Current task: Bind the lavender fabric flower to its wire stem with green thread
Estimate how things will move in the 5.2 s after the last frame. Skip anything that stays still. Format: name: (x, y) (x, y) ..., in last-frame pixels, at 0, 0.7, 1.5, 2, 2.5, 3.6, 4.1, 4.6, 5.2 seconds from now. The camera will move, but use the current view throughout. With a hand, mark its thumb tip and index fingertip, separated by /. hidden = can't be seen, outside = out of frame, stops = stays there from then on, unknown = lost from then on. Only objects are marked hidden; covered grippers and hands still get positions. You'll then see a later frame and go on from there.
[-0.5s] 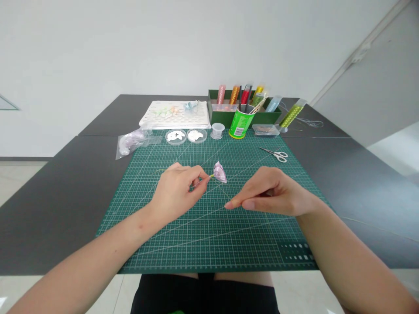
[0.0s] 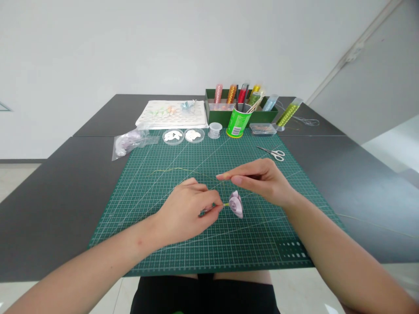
lavender fabric flower on wire stem: (235, 205) (218, 171) (208, 162) (233, 204) (238, 204) (206, 159) (205, 158) (226, 191) (236, 199)
green binding thread: (222, 188) (214, 179) (223, 195) (223, 183) (221, 188) (215, 182) (220, 185) (226, 186) (219, 189)
left hand: (217, 205)/(218, 212) (204, 176)/(205, 186) (197, 169)/(197, 177) (217, 205)/(217, 213) (221, 205)/(219, 213) (193, 168)/(195, 177) (192, 167)/(194, 177) (212, 194)/(211, 201) (218, 199)/(216, 207)
right hand: (228, 181)/(215, 179) (217, 183)/(211, 185) (236, 211)/(226, 213) (226, 173)/(220, 171) (217, 177)/(211, 177) (217, 193)/(220, 197) (226, 203)/(223, 206) (231, 191)/(224, 188) (216, 184)/(211, 185)

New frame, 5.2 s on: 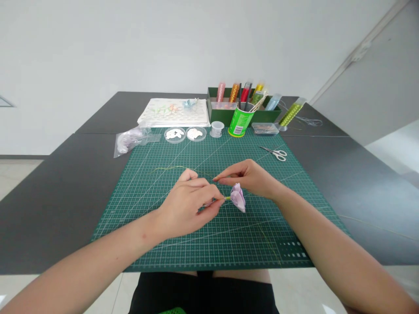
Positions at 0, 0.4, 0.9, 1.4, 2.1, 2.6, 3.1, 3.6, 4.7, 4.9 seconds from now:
lavender fabric flower on wire stem: (237, 198) (222, 170) (222, 170) (216, 164) (213, 161) (207, 156) (224, 176) (236, 201) (217, 166) (223, 175)
green binding thread: (220, 188) (216, 190) (214, 192) (223, 181) (222, 184) (208, 175) (249, 207) (224, 184) (217, 195) (223, 196)
left hand: (219, 197)/(217, 206) (206, 176)/(207, 182) (209, 178)/(213, 178) (200, 172)/(207, 174) (198, 169)/(206, 172) (195, 164)/(201, 166) (215, 183)/(217, 188) (221, 201)/(220, 209) (202, 171)/(203, 180) (208, 178)/(208, 184)
right hand: (217, 183)/(212, 184) (220, 205)/(213, 205) (222, 209)/(212, 207) (224, 156)/(226, 166) (214, 181)/(204, 158) (215, 189)/(205, 188) (237, 184)/(222, 187) (229, 174)/(217, 175) (232, 215)/(218, 219) (238, 207)/(222, 208)

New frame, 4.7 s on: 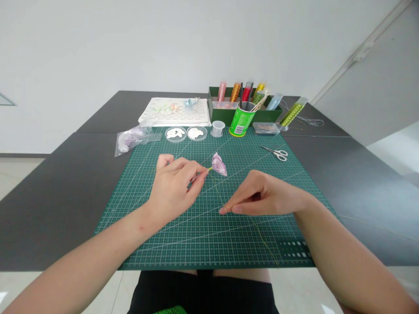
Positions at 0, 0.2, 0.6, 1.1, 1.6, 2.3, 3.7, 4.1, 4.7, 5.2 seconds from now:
lavender fabric flower on wire stem: (218, 165) (224, 174) (241, 204) (233, 185) (220, 164) (220, 166) (243, 203) (225, 171) (221, 167) (236, 194)
green binding thread: (218, 194) (224, 195) (226, 189) (244, 204) (245, 203) (244, 204) (223, 184) (221, 180) (222, 196) (226, 185)
left hand: (203, 170)/(204, 179) (209, 177)/(209, 183) (224, 201)/(223, 205) (212, 187)/(215, 191) (210, 172)/(209, 182) (209, 174)/(209, 182) (223, 200)/(222, 205) (208, 176)/(211, 183) (208, 173)/(208, 180) (220, 197)/(220, 203)
right hand: (232, 214)/(219, 218) (239, 205)/(223, 207) (233, 178)/(218, 181) (233, 159)/(242, 199) (223, 171)/(209, 200) (219, 168)/(211, 159) (222, 171)/(216, 172) (219, 181)/(219, 187) (235, 217)/(222, 216) (233, 182)/(224, 181)

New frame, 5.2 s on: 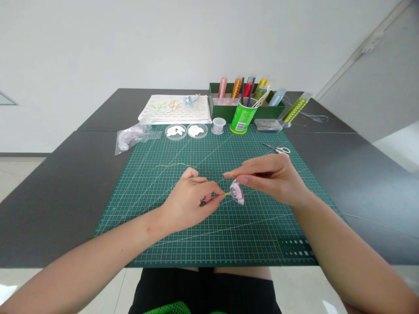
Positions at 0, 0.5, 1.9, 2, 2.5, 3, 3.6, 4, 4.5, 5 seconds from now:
lavender fabric flower on wire stem: (236, 193) (242, 196) (221, 164) (220, 163) (214, 157) (214, 157) (232, 184) (239, 196) (224, 168) (217, 160)
green binding thread: (226, 183) (223, 186) (240, 187) (242, 188) (208, 178) (213, 183) (224, 174) (222, 177) (218, 176) (214, 188)
left hand: (221, 195)/(221, 201) (222, 196)/(223, 203) (205, 171)/(210, 176) (204, 171)/(210, 176) (200, 167)/(207, 169) (203, 166)/(207, 169) (217, 187)/(217, 194) (222, 197)/(222, 203) (210, 175)/(212, 180) (203, 168)/(206, 174)
right hand: (234, 180)/(224, 179) (223, 177)/(216, 178) (227, 154)/(228, 164) (229, 153)/(228, 155) (213, 193)/(206, 193) (221, 194)/(218, 196) (237, 170)/(224, 169) (227, 165)/(216, 167) (216, 179)/(217, 187) (223, 203)/(216, 202)

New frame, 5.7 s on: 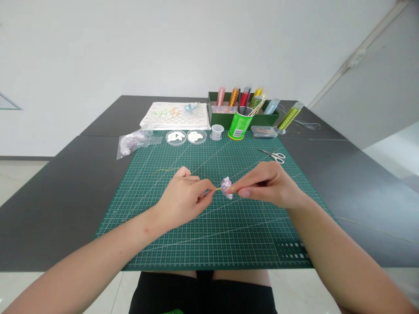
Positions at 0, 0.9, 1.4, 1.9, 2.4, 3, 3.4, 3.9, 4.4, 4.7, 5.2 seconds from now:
lavender fabric flower on wire stem: (226, 188) (235, 195) (214, 161) (214, 166) (237, 203) (232, 187) (221, 171) (216, 166) (215, 166) (228, 185) (237, 200)
green binding thread: (224, 191) (220, 185) (216, 182) (224, 195) (225, 188) (218, 185) (215, 187) (216, 185) (221, 195) (226, 189) (220, 187)
left hand: (210, 190)/(211, 196) (217, 195)/(217, 202) (198, 170)/(202, 176) (203, 172)/(203, 180) (220, 203)/(219, 211) (214, 190)/(214, 198) (206, 177)/(208, 183) (199, 175)/(204, 180) (203, 171)/(204, 178) (212, 188)/(213, 195) (218, 198)/(221, 205)
right hand: (234, 195)/(223, 196) (220, 180)/(213, 180) (221, 193)/(219, 193) (238, 215)/(229, 215) (230, 181)/(221, 180) (221, 185)/(215, 186) (225, 206)/(213, 198) (219, 193)/(216, 193) (233, 213)/(224, 211) (235, 198)/(225, 193) (224, 178)/(213, 178)

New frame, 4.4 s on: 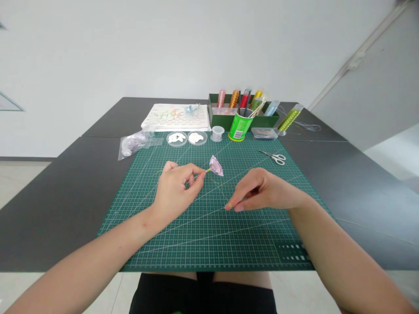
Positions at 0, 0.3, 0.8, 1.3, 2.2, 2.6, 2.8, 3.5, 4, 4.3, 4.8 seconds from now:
lavender fabric flower on wire stem: (215, 167) (228, 186) (238, 201) (223, 176) (223, 173) (218, 168) (216, 166) (213, 161) (211, 159) (210, 157) (208, 156)
green binding thread: (221, 195) (226, 190) (221, 188) (214, 187) (242, 190) (239, 191) (240, 185) (245, 169) (237, 170) (235, 171) (240, 167)
left hand: (203, 172)/(204, 179) (213, 189)/(213, 196) (219, 198)/(221, 206) (206, 181)/(210, 189) (213, 181)/(210, 189) (205, 176)/(206, 183) (203, 174)/(204, 181) (201, 171)/(201, 178) (199, 168)/(199, 175) (198, 168)/(197, 175) (196, 166)/(197, 173)
right hand: (233, 214)/(224, 211) (235, 199)/(226, 194) (225, 179)/(214, 179) (221, 196)/(212, 201) (224, 166)/(222, 164) (232, 173)/(224, 149) (238, 167)/(226, 148) (239, 152)/(236, 162) (246, 149)/(243, 149) (244, 153)/(240, 151) (246, 149)/(239, 144)

